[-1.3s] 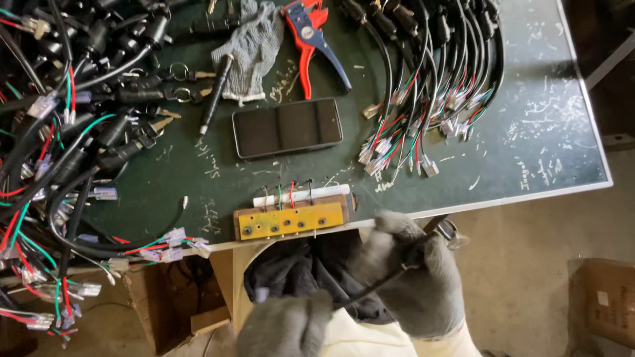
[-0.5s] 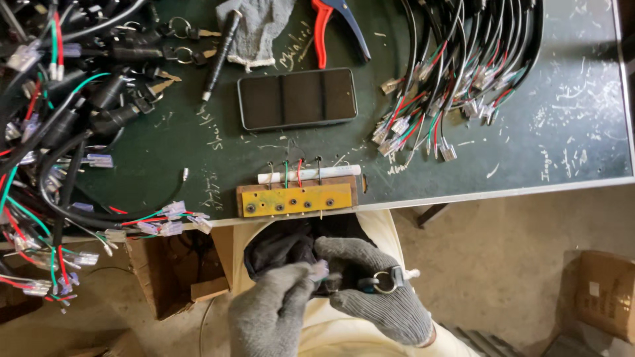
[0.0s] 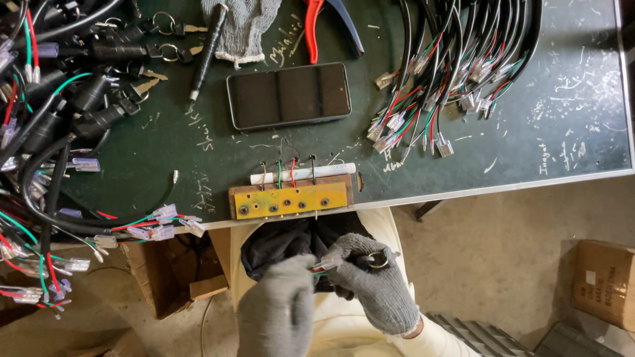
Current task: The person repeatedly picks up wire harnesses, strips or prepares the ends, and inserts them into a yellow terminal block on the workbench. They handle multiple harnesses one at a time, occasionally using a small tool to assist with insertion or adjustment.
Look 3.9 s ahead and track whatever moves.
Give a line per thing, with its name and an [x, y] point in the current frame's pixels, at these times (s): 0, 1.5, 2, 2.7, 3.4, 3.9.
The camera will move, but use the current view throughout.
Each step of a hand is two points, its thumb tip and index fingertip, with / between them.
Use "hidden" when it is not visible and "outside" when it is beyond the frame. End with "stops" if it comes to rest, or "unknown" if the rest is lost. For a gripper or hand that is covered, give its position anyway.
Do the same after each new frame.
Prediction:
black-headed keys on a ring: [377, 259] [373, 254] [374, 250] [371, 251] [375, 254] [364, 254]
left hand: [310, 277]/[309, 278] [323, 270]/[323, 255] [317, 269]/[312, 256] [312, 277]/[307, 267] [309, 273]/[303, 267] [305, 272]/[299, 270]
right hand: [330, 266]/[329, 267] [322, 267]/[320, 253] [329, 261]/[323, 256] [321, 271]/[324, 263] [324, 269]/[324, 263] [310, 276]/[315, 267]

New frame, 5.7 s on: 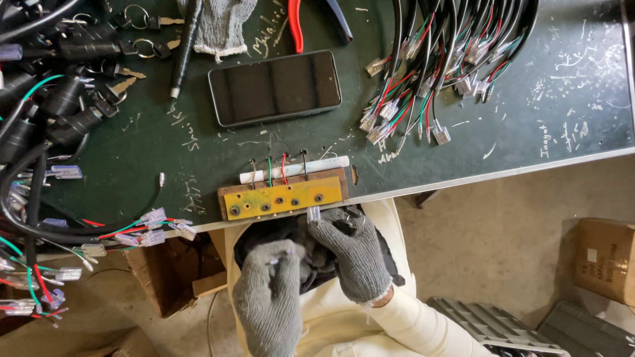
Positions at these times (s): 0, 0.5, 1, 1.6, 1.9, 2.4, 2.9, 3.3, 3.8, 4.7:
black ignition switch wire harness: [325, 248] [324, 242] [325, 242] [325, 241] [325, 242] [324, 242] [324, 242] [334, 252] [311, 262] [303, 268]
black-headed keys on a ring: [351, 218] [348, 217] [348, 216] [347, 216] [347, 217] [346, 216] [346, 216] [358, 235] [343, 256] [312, 300]
left hand: [294, 255]/[287, 249] [293, 229]/[284, 231] [286, 216]/[283, 223] [266, 230]/[262, 235] [266, 226]/[256, 228] [281, 237]/[272, 243] [282, 229]/[270, 234] [313, 259]/[301, 261] [328, 288]/[306, 298] [314, 303]/[292, 284]
right hand: [314, 223]/[309, 223] [313, 224]/[307, 214] [315, 224]/[308, 214] [313, 224]/[307, 217] [314, 223]/[308, 210] [314, 219]/[305, 215] [314, 226]/[309, 212] [309, 259]/[314, 245] [310, 299]/[316, 294] [290, 307]/[283, 298]

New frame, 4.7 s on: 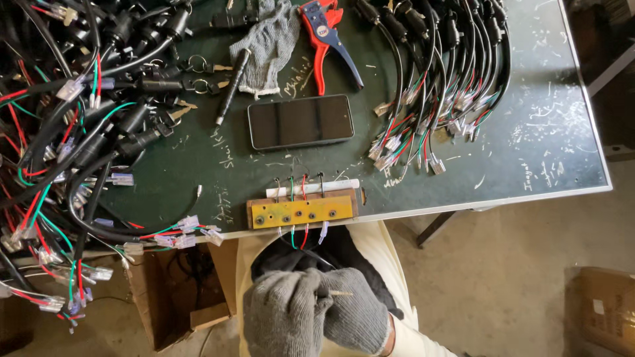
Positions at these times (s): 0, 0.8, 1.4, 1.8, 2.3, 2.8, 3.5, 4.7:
black ignition switch wire harness: [319, 268] [331, 283] [328, 258] [351, 299] [538, 259] hidden hidden hidden
black-headed keys on a ring: [327, 295] [324, 291] [349, 300] [365, 307] hidden hidden hidden hidden
left hand: [329, 299]/[311, 278] [324, 300]/[317, 285] [316, 284]/[324, 265] [329, 272]/[321, 248] [410, 265]/[401, 223] [311, 171]/[314, 144] [152, 58]/[154, 58] [321, 269]/[317, 259]
right hand: [306, 305]/[301, 296] [315, 289]/[316, 276] [318, 276]/[317, 264] [348, 308]/[359, 285] [527, 273]/[529, 199] [416, 245]/[424, 205] [375, 271]/[365, 236] [340, 266]/[342, 265]

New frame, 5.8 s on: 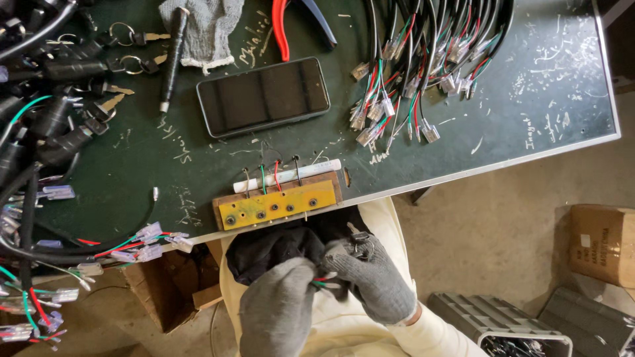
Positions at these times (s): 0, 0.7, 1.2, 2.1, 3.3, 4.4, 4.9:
black ignition switch wire harness: [339, 270] [337, 262] [337, 262] [342, 264] [338, 260] [325, 248] [324, 243]
black-headed keys on a ring: [360, 243] [365, 250] [358, 253] [360, 253] [355, 252] [344, 224] [348, 218]
left hand: [312, 280]/[309, 265] [300, 273]/[300, 264] [310, 274]/[301, 266] [308, 272]/[301, 268] [305, 273]/[299, 268] [297, 259]/[293, 255] [291, 237]/[284, 241]
right hand: [328, 256]/[329, 267] [318, 276]/[313, 246] [309, 271]/[311, 259] [314, 276]/[317, 265] [310, 269]/[312, 261] [312, 226]/[306, 231] [311, 228]/[308, 226]

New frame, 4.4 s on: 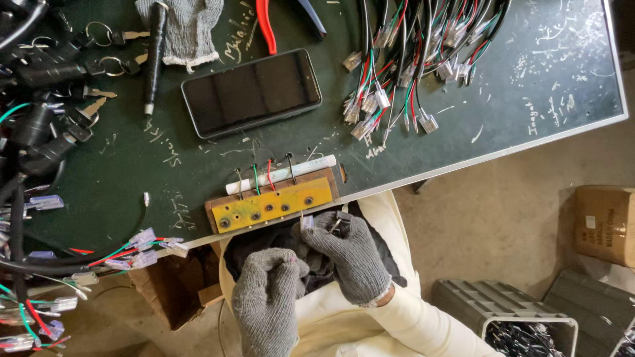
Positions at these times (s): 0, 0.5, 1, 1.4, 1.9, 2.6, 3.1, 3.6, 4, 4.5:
black ignition switch wire harness: [322, 248] [320, 243] [320, 243] [317, 244] [317, 245] [316, 245] [306, 268] [314, 280] [311, 283] [322, 288]
black-headed keys on a ring: [341, 222] [345, 216] [344, 216] [344, 216] [345, 217] [345, 217] [326, 272] [315, 290] [327, 295] [311, 294]
left hand: [294, 260]/[290, 256] [286, 239]/[279, 243] [286, 225]/[277, 231] [267, 240]/[261, 251] [271, 229]/[262, 236] [255, 230]/[250, 242] [333, 292]/[312, 278] [327, 308]/[304, 285] [322, 297]/[311, 300] [297, 283]/[276, 274]
right hand: [307, 226]/[302, 230] [307, 227]/[304, 225] [306, 225]/[304, 225] [307, 227]/[304, 223] [307, 227]/[304, 222] [312, 228]/[307, 222] [299, 302]/[291, 256] [306, 311]/[304, 299] [302, 313]/[310, 306] [300, 309]/[309, 298]

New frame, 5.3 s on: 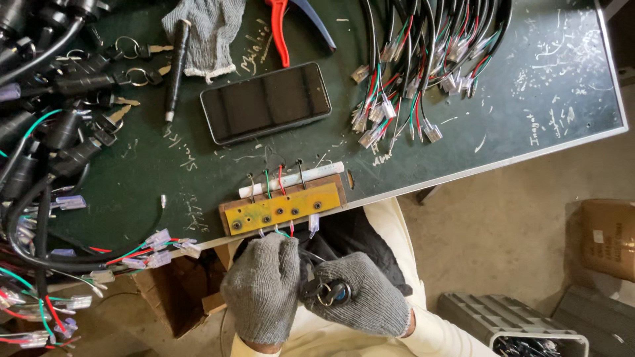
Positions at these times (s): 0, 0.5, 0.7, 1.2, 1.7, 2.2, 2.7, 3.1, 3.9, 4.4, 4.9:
black ignition switch wire harness: [335, 289] [339, 285] [338, 286] [328, 290] [331, 289] [326, 293] [336, 293] [337, 289] [325, 281] [373, 342] hidden
black-headed keys on a ring: [321, 292] [325, 288] [324, 288] [330, 300] [150, 348] [286, 304] [320, 312] [321, 290] hidden hidden hidden
left hand: [292, 243]/[282, 242] [284, 240]/[275, 239] [282, 249]/[275, 247] [352, 308]/[320, 290] [260, 331]/[250, 314] [317, 276]/[299, 250] [336, 306]/[324, 256] [291, 232]/[276, 244] [358, 305]/[348, 291] [383, 326]/[374, 292] [473, 250]/[462, 181]
right hand: [308, 307]/[316, 295] [312, 300]/[315, 290] [313, 303]/[318, 292] [318, 317]/[319, 299] [312, 298]/[312, 292] [308, 302]/[314, 285] [317, 309]/[317, 288] [308, 303]/[321, 294] [334, 329]/[339, 319] [396, 317]/[393, 270] [488, 289]/[516, 212]

